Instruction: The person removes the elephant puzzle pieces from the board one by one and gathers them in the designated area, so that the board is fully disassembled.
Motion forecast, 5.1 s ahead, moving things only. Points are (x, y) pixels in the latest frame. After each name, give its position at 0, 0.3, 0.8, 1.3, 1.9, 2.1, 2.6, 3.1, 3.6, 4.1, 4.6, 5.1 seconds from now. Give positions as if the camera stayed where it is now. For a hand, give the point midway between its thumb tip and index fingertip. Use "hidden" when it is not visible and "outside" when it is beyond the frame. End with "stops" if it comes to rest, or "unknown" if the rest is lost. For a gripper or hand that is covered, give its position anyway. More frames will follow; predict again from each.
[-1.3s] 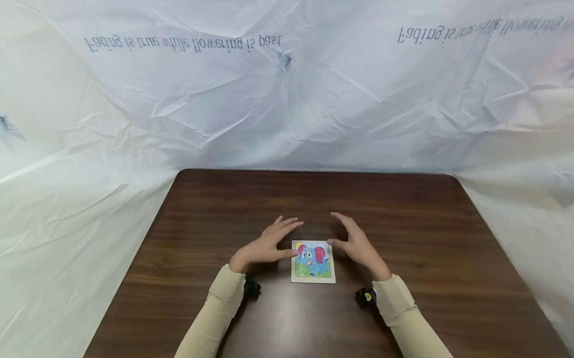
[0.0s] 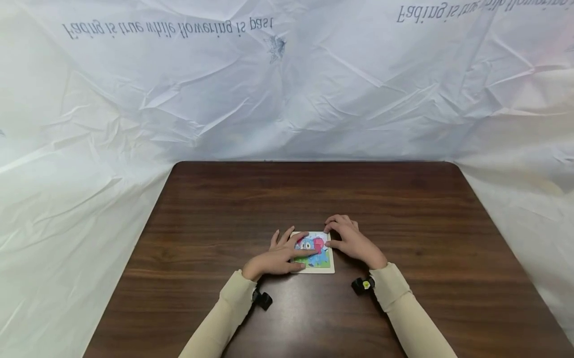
white and pink corner puzzle piece: (320, 241) (320, 241) (320, 241) (321, 242) (320, 239) (319, 238) (319, 240) (328, 239) (356, 230) (378, 233) (380, 241) (379, 242)
right hand: (327, 241) (326, 241) (328, 243) (328, 243) (328, 237) (326, 238) (325, 244) (334, 242) (364, 234) (385, 236) (387, 242) (363, 230)

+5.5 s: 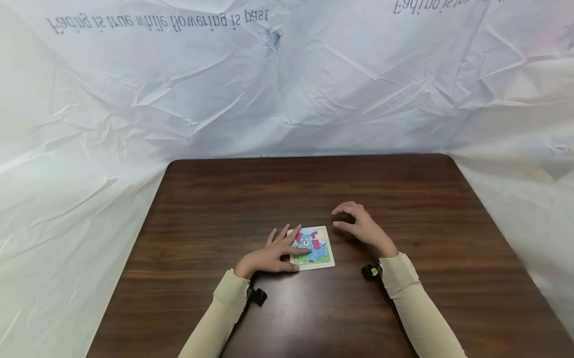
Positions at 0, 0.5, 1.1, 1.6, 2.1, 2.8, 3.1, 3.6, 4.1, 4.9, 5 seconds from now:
pale blue edge puzzle piece: (308, 235) (308, 235) (308, 235) (307, 232) (308, 232) (346, 230) (357, 233) stops
right hand: (336, 220) (313, 235) (312, 238) (311, 237) (314, 236) (353, 233) (362, 233) (357, 231) (325, 211) (303, 244) (301, 244)

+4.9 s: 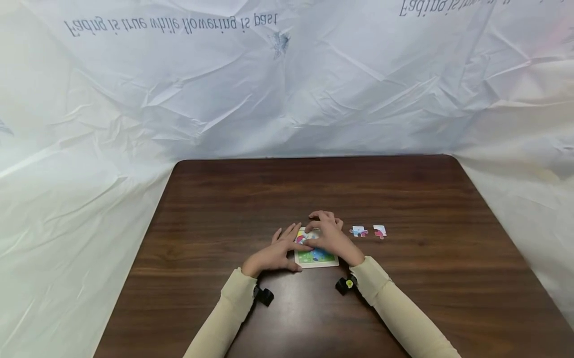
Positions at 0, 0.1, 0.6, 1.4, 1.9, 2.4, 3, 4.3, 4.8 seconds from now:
yellow and pink corner puzzle piece: (302, 235) (302, 234) (307, 235) (340, 231) hidden hidden hidden (340, 231) (340, 231)
pink and blue edge puzzle piece: (323, 243) (323, 243) (323, 243) (323, 243) (323, 243) (322, 239) (327, 235) (387, 254) (386, 255)
right hand: (306, 241) (305, 241) (312, 238) (344, 233) (328, 243) (328, 242) (336, 236) (395, 251) (379, 239)

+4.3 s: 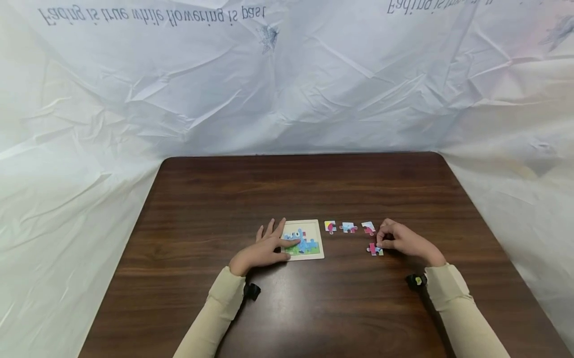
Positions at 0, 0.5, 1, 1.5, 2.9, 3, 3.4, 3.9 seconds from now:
right hand: (383, 246) (368, 234) (325, 233) (307, 237) (305, 238) (304, 239) (304, 238) (317, 239)

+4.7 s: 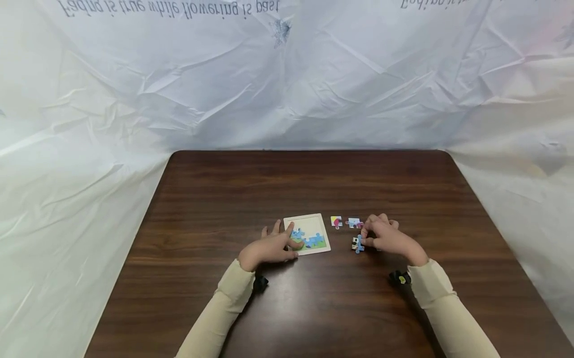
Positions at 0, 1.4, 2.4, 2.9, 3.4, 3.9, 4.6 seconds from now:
blue elephant trunk puzzle piece: (298, 235) (298, 235) (295, 233) (296, 232) (316, 227) (334, 235) (336, 236)
right hand: (367, 243) (315, 226) (303, 236) (301, 237) (320, 231) (339, 240) (335, 237)

